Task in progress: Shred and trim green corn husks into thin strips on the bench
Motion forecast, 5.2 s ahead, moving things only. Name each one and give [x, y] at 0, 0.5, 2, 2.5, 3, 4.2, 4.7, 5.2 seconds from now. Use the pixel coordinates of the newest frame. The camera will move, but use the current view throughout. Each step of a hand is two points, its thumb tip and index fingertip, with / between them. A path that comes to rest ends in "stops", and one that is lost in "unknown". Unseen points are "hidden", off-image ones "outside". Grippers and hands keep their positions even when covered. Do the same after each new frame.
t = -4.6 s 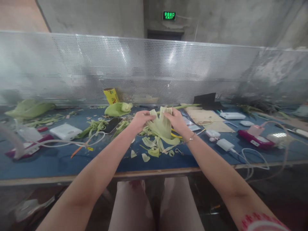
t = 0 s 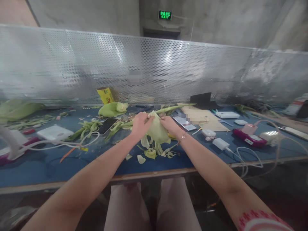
pale green corn husk: [157, 128] [156, 127] [155, 125] [154, 126] [156, 122] [155, 114] [160, 117] [162, 115]
left hand: [151, 117]/[150, 121] [147, 111]/[141, 104] [152, 115]/[151, 119] unknown
right hand: [156, 120]/[159, 125] [153, 120]/[155, 118] [154, 119]/[153, 116] [153, 122]/[153, 121] [157, 117]/[155, 117] [155, 119]/[156, 116] [152, 122]/[153, 117] [157, 115]/[160, 117]

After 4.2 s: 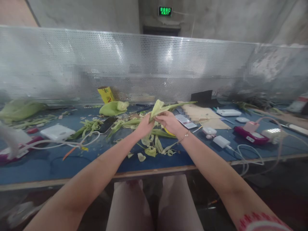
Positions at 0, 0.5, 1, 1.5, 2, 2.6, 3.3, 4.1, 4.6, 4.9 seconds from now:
pale green corn husk: [155, 112] [160, 115] [162, 113] [163, 113] [159, 110] [131, 103] [143, 108] [144, 106] [161, 113] [162, 113]
left hand: [154, 120]/[158, 116] [160, 127]/[159, 129] [156, 115]/[158, 122] [159, 120]/[158, 121] [154, 115]/[152, 120] [135, 107]/[137, 112] [144, 114]/[145, 116] [146, 114]/[146, 117] [158, 122]/[153, 125] [157, 122]/[155, 127]
right hand: [155, 117]/[157, 115] [152, 120]/[154, 116] [158, 113]/[160, 115] [157, 115]/[159, 116] [156, 117]/[159, 116] [161, 117]/[166, 120] [171, 120]/[169, 117] [162, 124]/[160, 124] [151, 120]/[151, 119] [153, 119]/[155, 118]

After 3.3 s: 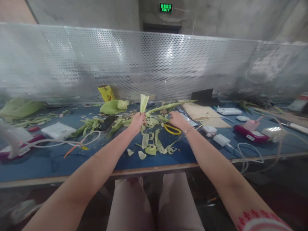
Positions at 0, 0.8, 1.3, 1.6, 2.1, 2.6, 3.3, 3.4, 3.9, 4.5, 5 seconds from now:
pale green corn husk: [143, 107] [145, 105] [161, 111] [163, 112] [163, 114] [165, 112] [145, 101] [139, 100] [133, 105] [140, 106] [143, 106]
left hand: [145, 113]/[145, 115] [146, 112]/[146, 115] [159, 120]/[154, 123] [157, 120]/[155, 125] [157, 121]/[159, 125] [159, 123]/[158, 126] [145, 108]/[144, 110] [139, 107]/[138, 108] [136, 111]/[136, 111] [141, 112]/[142, 113] [142, 112]/[144, 113]
right hand: [171, 119]/[169, 116] [162, 123]/[160, 123] [151, 118]/[152, 117] [153, 117]/[155, 117] [155, 119]/[158, 119] [155, 118]/[158, 118] [161, 118]/[163, 115] [164, 122]/[166, 120] [161, 119]/[157, 115] [163, 117]/[160, 118] [160, 113]/[159, 114]

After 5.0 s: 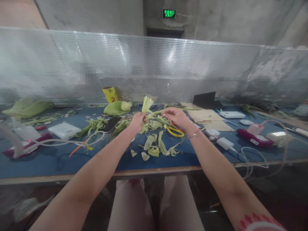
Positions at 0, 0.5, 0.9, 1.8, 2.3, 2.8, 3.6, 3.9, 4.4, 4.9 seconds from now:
pale green corn husk: [146, 107] [151, 108] [155, 109] [166, 125] [171, 128] [165, 115] [163, 110] [154, 108] [156, 110] [158, 113]
left hand: [145, 114]/[147, 115] [150, 113]/[151, 115] [152, 114]/[152, 117] [159, 120]/[159, 120] [160, 121]/[158, 121] [156, 115]/[154, 115] [157, 119]/[155, 122] [156, 115]/[154, 118] [159, 117]/[157, 119] [160, 116]/[157, 120]
right hand: [164, 115]/[163, 115] [169, 112]/[166, 111] [161, 122]/[156, 121] [164, 115]/[162, 117] [167, 118]/[164, 118] [158, 120]/[158, 122] [158, 119]/[160, 120] [156, 125]/[156, 124] [158, 122]/[158, 119] [159, 120]/[160, 121]

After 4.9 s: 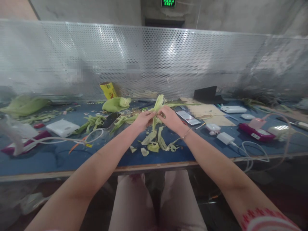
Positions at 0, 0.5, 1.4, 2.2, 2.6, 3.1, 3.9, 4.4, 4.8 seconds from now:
pale green corn husk: [157, 108] [156, 109] [162, 104] [163, 98] [164, 97] [164, 100] [162, 101] [161, 105] [159, 112]
left hand: [159, 112]/[156, 115] [158, 111]/[157, 115] [155, 104]/[153, 111] [155, 101]/[151, 108] [155, 99]/[150, 107] [156, 106]/[154, 111] [160, 111]/[157, 113] [159, 116]/[155, 110] [159, 116]/[159, 113]
right hand: [159, 116]/[159, 117] [159, 115]/[157, 115] [156, 114]/[155, 114] [156, 111]/[155, 111] [156, 110]/[154, 110] [157, 111]/[157, 115] [160, 111]/[161, 113] stops

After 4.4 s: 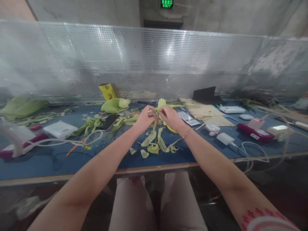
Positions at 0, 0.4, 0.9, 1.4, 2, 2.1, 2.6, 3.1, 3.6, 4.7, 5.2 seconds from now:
pale green corn husk: [160, 106] [158, 113] [158, 112] [160, 105] [162, 105] [162, 106] [161, 106] [163, 107] [159, 117] [158, 108] [158, 122]
left hand: [159, 117]/[155, 111] [159, 118]/[158, 114] [159, 117]/[156, 115] [156, 117]/[154, 117] [155, 118]/[155, 119] [154, 119]/[156, 120] [155, 121]/[157, 121] [155, 122]/[158, 122] [159, 118]/[156, 117] [157, 117]/[158, 116] [160, 120]/[160, 119]
right hand: [161, 114]/[162, 115] [159, 112]/[161, 115] [159, 113]/[161, 116] [160, 117]/[161, 117] [160, 117]/[162, 120] [160, 118]/[163, 121] [162, 119]/[163, 122] [163, 120]/[165, 123] [161, 112]/[161, 114] [159, 112]/[158, 112] [156, 114]/[155, 116]

